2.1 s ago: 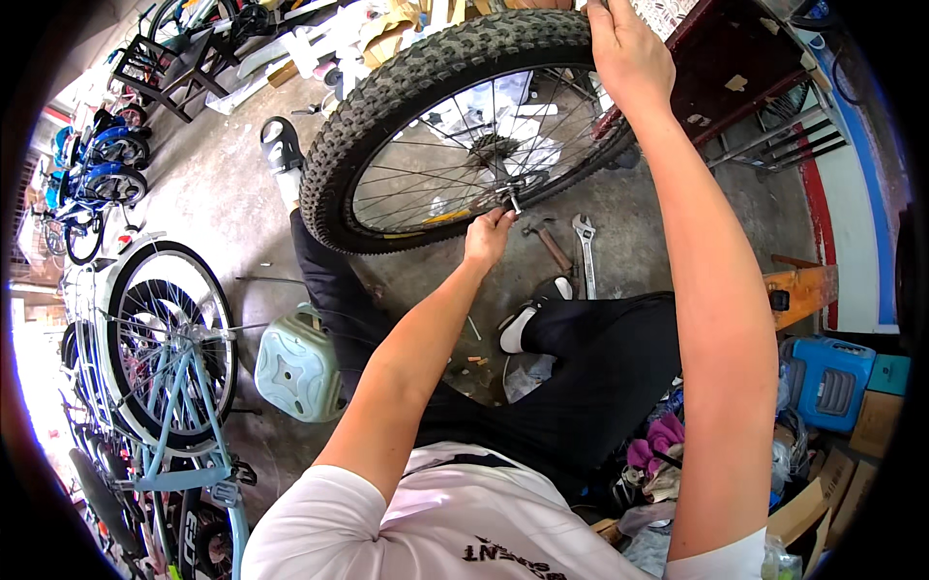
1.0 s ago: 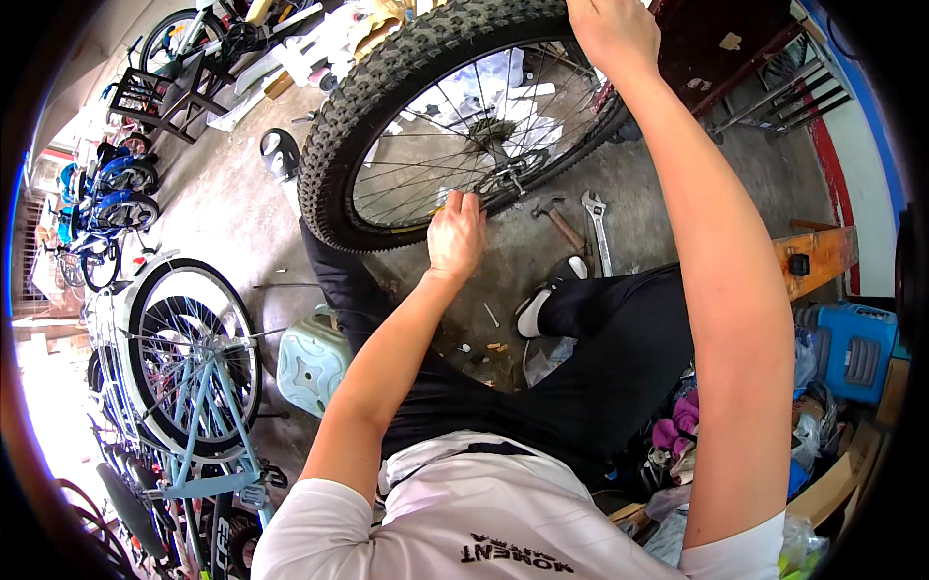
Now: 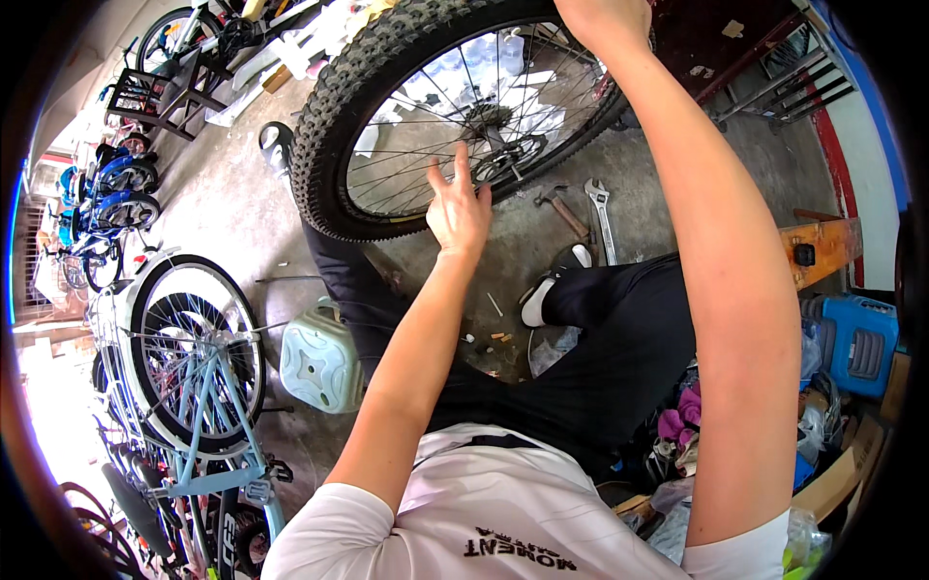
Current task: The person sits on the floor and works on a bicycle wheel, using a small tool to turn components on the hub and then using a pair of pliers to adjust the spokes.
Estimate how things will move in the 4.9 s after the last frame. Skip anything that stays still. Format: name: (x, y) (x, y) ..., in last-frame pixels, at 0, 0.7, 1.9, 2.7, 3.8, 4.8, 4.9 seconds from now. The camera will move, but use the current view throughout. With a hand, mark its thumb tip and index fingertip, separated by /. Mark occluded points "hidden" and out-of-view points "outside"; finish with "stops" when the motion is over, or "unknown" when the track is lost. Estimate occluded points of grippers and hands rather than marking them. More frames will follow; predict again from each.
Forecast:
bicycle wheel with knobby tire: (462, 110) (458, 124) (476, 125) (466, 127) (462, 127) (454, 130) (450, 131)
long silver combination wrench: hidden hidden (568, 168) (570, 166) (578, 147) (566, 132) (570, 139)
left hand: (480, 189)/(455, 145) (486, 191)/(470, 175) (497, 192)/(483, 177) (491, 191)/(477, 173) (487, 182)/(473, 167) stops
right hand: outside outside (572, 176)/(563, 169) (558, 178)/(557, 169) (590, 124)/(584, 132) (574, 111)/(567, 121) (584, 121)/(576, 130)

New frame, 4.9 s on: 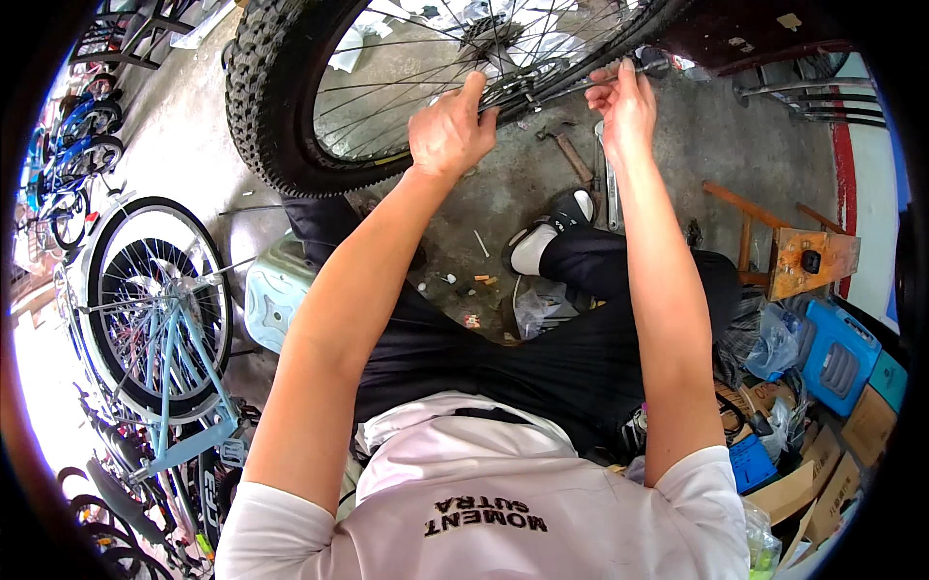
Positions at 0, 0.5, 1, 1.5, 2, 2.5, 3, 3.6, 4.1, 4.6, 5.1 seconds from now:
bicycle wheel with knobby tire: (457, 46) (454, 46) (455, 41) (456, 30) (458, 6) (467, 3) (464, 6) (468, 9) (474, 8) (468, 12) (445, 3)
long silver combination wrench: (607, 80) (581, 130) (518, 198) (531, 317) stops
flat dark cone wrench: (498, 90) (503, 82) (493, 84) (480, 78) (450, 56) (442, 50) (443, 52) hidden hidden hidden hidden
yellow-handled screwdriver: hidden hidden hidden hidden (634, 312) (634, 312) (634, 312) (639, 299) (659, 275) (651, 284) (651, 284)
looped black cable: hidden hidden hidden hidden (623, 271) (623, 271) (623, 271) (623, 271) (647, 251) stops
left hand: (491, 114)/(476, 91) (497, 109)/(482, 82) (491, 105)/(477, 76) (485, 94)/(470, 65) (461, 71)/(435, 39) (453, 62)/(425, 31) (452, 64)/(422, 44) (452, 64)/(417, 47) (464, 57)/(426, 37) (457, 56)/(419, 42) (440, 60)/(406, 41)
right hand: (624, 63)/(611, 71) (606, 112)/(590, 113) (537, 180)/(524, 188) (670, 150)/(642, 135) (681, 322)/(673, 316) (588, 322)/(582, 320) (638, 312)/(628, 311) (631, 270)/(618, 280) (632, 260)/(631, 267) (586, 321)/(589, 314) (618, 300)/(628, 292)

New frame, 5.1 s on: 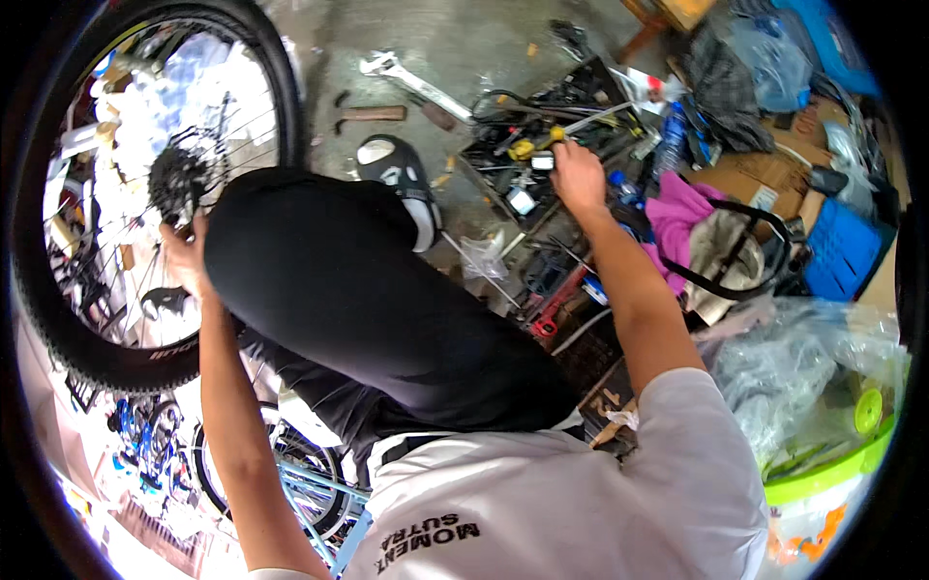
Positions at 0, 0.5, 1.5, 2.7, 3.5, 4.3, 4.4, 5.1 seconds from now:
bicycle wheel with knobby tire: (160, 186) (151, 198) (165, 192) (172, 198) (177, 220) stops
small silver wrench: hidden hidden (620, 145) (235, 115) (209, 133) (261, 127) (262, 163) (224, 132)
flat dark cone wrench: hidden (200, 204) (197, 199) (207, 176) (208, 180) stops
left hand: (198, 211)/(178, 225) (212, 202)/(191, 212) (209, 199)/(185, 208) (224, 189)/(202, 193) (222, 189)/(203, 197) stops
right hand: (561, 171)/(562, 155) (571, 175)/(569, 151) (615, 144)/(622, 138) (242, 99)/(245, 100) (211, 132)/(222, 124) (242, 140)/(256, 136) (239, 148)/(254, 169) (230, 131)/(228, 123)

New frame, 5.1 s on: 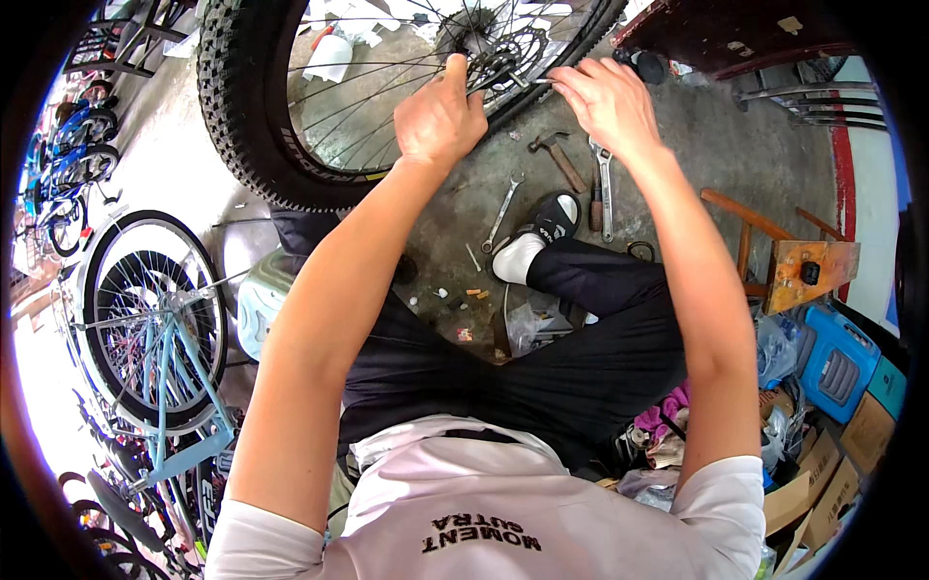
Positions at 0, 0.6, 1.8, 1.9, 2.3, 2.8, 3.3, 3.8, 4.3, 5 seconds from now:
small silver wrench: (555, 80) (550, 78) (563, 92) (560, 89) (545, 96) (550, 95) (547, 96) (542, 136) (543, 95) (549, 100)
right hand: (562, 88)/(562, 80) (553, 83)/(553, 75) (524, 85)/(528, 90) (524, 86)/(529, 91) (523, 91)/(536, 89) (528, 84)/(526, 93) (528, 83)/(530, 91) (533, 81)/(518, 100) (526, 83)/(522, 100) (535, 89)/(528, 110)

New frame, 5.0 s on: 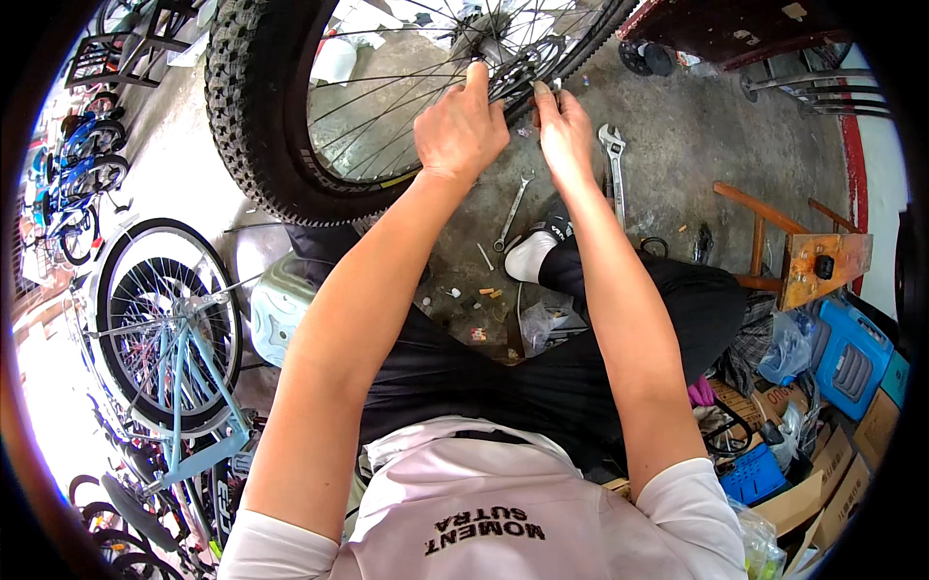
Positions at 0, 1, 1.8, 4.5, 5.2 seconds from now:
bicycle wheel with knobby tire: (427, 55) (443, 54) (450, 50) (658, 94) (639, 86)
flat dark cone wrench: (502, 87) (511, 89) (465, 238) stops
left hand: (497, 107)/(475, 90) (503, 108)/(483, 91) (463, 251)/(454, 241) (414, 305)/(405, 291) (406, 285)/(397, 277)
right hand: (539, 85)/(534, 107) (543, 94)/(550, 103) (546, 84)/(555, 91) unknown

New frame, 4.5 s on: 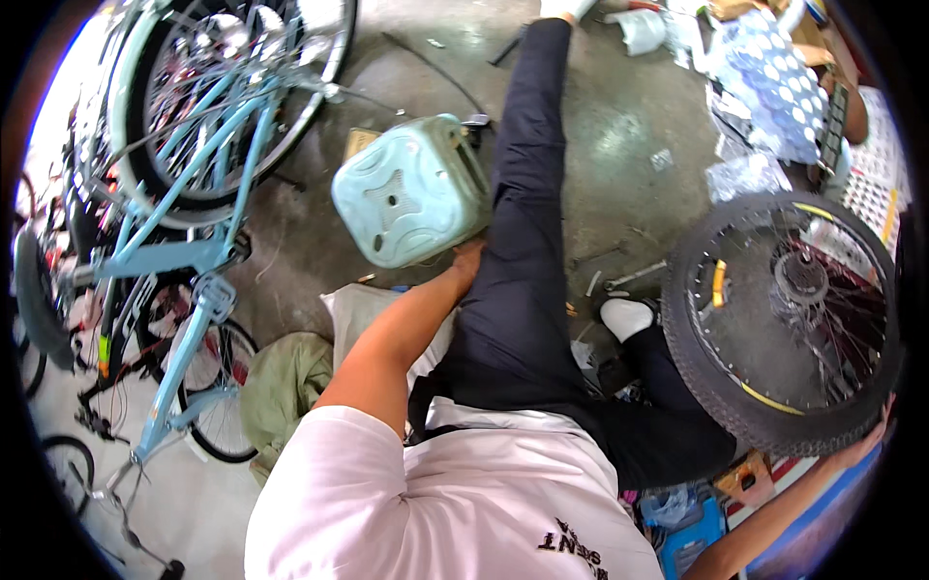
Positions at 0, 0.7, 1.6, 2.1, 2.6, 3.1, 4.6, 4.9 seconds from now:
bicycle wheel with knobby tire: (784, 322) (794, 328) (812, 345) (802, 372) (799, 382) (800, 383) (728, 234) (724, 237)
green-handled pliers: hidden hidden (405, 257) (560, 219) (699, 237) (719, 237) hidden hidden
left hand: (498, 262)/(496, 241) (497, 234)/(492, 218) (386, 288)/(385, 282) (547, 273)/(543, 261) (668, 265)/(666, 250) (692, 265)/(689, 249) (702, 252)/(691, 243) (694, 255)/(687, 246)

